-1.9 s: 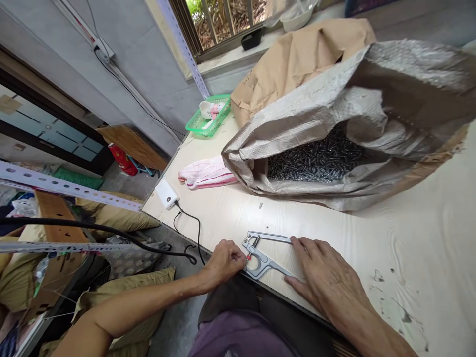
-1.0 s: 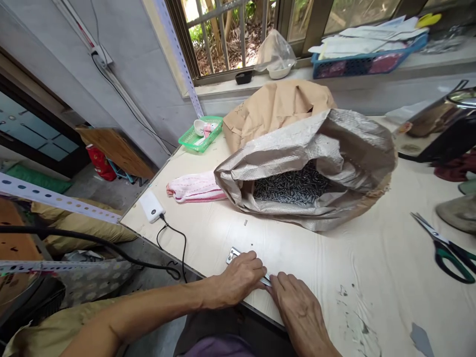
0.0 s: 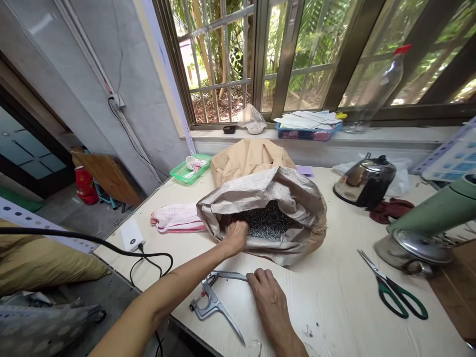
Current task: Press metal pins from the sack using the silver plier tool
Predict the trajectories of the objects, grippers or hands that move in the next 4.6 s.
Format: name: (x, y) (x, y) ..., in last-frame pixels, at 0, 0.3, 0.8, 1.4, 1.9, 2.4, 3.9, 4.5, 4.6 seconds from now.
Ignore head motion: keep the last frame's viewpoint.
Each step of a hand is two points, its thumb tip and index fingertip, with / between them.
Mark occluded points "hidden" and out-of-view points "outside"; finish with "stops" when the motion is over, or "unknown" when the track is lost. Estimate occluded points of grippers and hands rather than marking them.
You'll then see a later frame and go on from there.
silver plier tool: (217, 297) (215, 296) (220, 298) (221, 303) (220, 304) stops
small metal pin: hidden hidden (202, 278) (201, 301) (200, 310) stops
left hand: (245, 232)/(245, 235) (243, 229)/(246, 231) (198, 283)/(201, 282) (201, 304)/(198, 305) (201, 318)/(199, 318) (196, 316)/(198, 314) (196, 317)/(193, 322) stops
right hand: (258, 282)/(249, 283) (256, 282)/(249, 285) (257, 281)/(250, 282) (249, 287)/(243, 279) (237, 320)/(229, 322) (241, 321)/(229, 325) (240, 305)/(235, 283) (241, 277)/(237, 281) (243, 278)/(239, 284)

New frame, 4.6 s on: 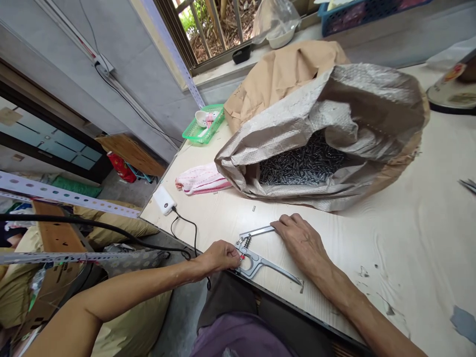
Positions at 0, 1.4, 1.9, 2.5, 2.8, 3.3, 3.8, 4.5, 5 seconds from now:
silver plier tool: (259, 254) (257, 259) (259, 259) (259, 255) (260, 256) (260, 256) (273, 255) (272, 255) (251, 240)
left hand: (238, 263)/(235, 264) (238, 265)/(237, 268) (238, 267)/(236, 271) (240, 265)/(237, 267) (241, 264)/(238, 266) (243, 260)/(240, 256) (275, 268)/(273, 247) (271, 263)/(269, 251) (248, 252)/(244, 255)
right hand: (283, 228)/(278, 233) (280, 277)/(261, 262) (280, 279)/(261, 262) (278, 271)/(264, 261) (266, 265)/(275, 230) (274, 259)/(275, 235) (287, 256)/(282, 245) (283, 254)/(283, 251) (282, 227)/(278, 227)

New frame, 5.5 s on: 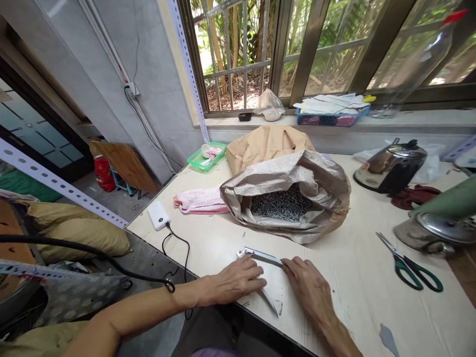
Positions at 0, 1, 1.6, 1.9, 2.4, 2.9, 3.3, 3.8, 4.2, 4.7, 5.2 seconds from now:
silver plier tool: (259, 272) (280, 268) (256, 271) (255, 274) (251, 271) (251, 271) (251, 271) (252, 267) (252, 271) stops
small metal pin: hidden hidden hidden hidden (264, 235) (256, 251) (245, 256) (235, 262) (233, 274) (232, 277) (230, 281)
left hand: (255, 275)/(256, 275) (233, 258)/(233, 264) (258, 211)/(260, 214) (257, 205)/(260, 209) (267, 234)/(264, 236) (253, 254)/(252, 250) (248, 257)/(243, 258) (235, 261)/(233, 262) (235, 273)/(231, 276) (233, 278)/(229, 282) (232, 285)/(227, 288)
right hand: (288, 261)/(283, 260) (318, 277)/(313, 274) (291, 266)/(285, 270) (290, 266)/(285, 270) (269, 236)/(264, 233) (263, 249)/(262, 248) (247, 255)/(243, 255) (262, 284)/(258, 278) (268, 292)/(256, 281) (267, 287)/(258, 283) (266, 288)/(256, 283)

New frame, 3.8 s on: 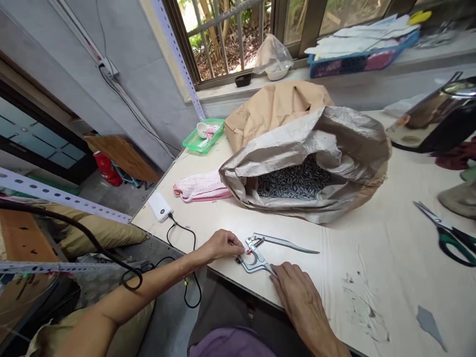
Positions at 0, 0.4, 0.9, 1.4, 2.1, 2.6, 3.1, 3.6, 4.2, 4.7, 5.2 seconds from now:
silver plier tool: (263, 257) (263, 261) (263, 261) (261, 263) (262, 263) (261, 265) (263, 264) (271, 267) (256, 255) (246, 247) (257, 256)
small metal pin: (244, 251) (243, 264) (242, 266) (240, 270) (241, 270) (241, 271) hidden hidden hidden hidden hidden
left hand: (244, 250)/(242, 251) (245, 263)/(241, 265) (243, 267)/(239, 271) (243, 275)/(238, 277) (245, 276)/(238, 279) (244, 276)/(238, 279) (255, 277)/(250, 245) (269, 276)/(261, 263) (247, 261)/(255, 263) (241, 257)/(240, 260) (260, 272)/(265, 268)
right hand: (275, 273)/(270, 267) (282, 281)/(268, 270) (281, 276)/(270, 272) (280, 277)/(268, 272) (271, 280)/(270, 256) (270, 273)/(274, 237) (276, 271)/(276, 250) (282, 267)/(282, 275) (290, 251)/(286, 255) (279, 244)/(275, 246) (294, 245)/(287, 245)

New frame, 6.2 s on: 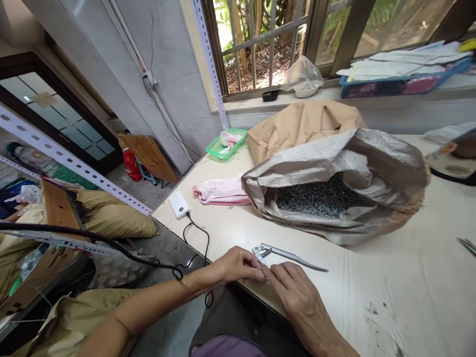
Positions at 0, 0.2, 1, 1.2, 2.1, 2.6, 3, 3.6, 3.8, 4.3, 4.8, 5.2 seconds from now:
silver plier tool: (271, 262) (273, 265) (275, 276) (276, 277) (275, 278) (274, 278) (276, 279) (272, 273) stops
left hand: (270, 278)/(261, 276) (266, 281)/(255, 279) (257, 274)/(250, 275) (257, 280)/(252, 281) (256, 286)/(248, 287) (258, 286)/(250, 285) (260, 288)/(251, 286) (261, 287)/(251, 286) (262, 288)/(252, 286) (263, 288)/(251, 285) stops
right hand: (274, 278)/(260, 269) (270, 281)/(256, 274) (302, 297)/(289, 295) (301, 299)/(290, 299) (300, 300)/(287, 293) (300, 300)/(288, 295) (309, 269)/(292, 258) (290, 275)/(286, 273) (276, 280)/(282, 272) (278, 281)/(279, 270) (282, 292)/(273, 265) (283, 283)/(275, 268)

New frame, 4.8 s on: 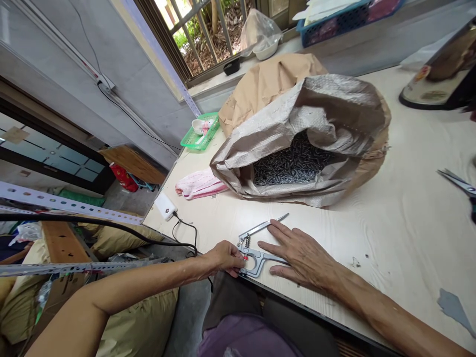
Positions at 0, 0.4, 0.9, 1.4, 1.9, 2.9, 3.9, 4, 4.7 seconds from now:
left hand: (253, 266)/(242, 265) (253, 266)/(243, 265) (254, 262)/(244, 263) (248, 258)/(244, 262) (245, 261)/(245, 263) (252, 260)/(249, 260) (247, 262)/(243, 264) stops
right hand: (271, 265)/(260, 242) (271, 256)/(262, 244) (276, 254)/(265, 247) (285, 260)/(265, 250) (283, 256)/(271, 251) (254, 262)/(242, 253) (292, 273)/(274, 268) (291, 272)/(275, 269) (273, 274)/(278, 228)

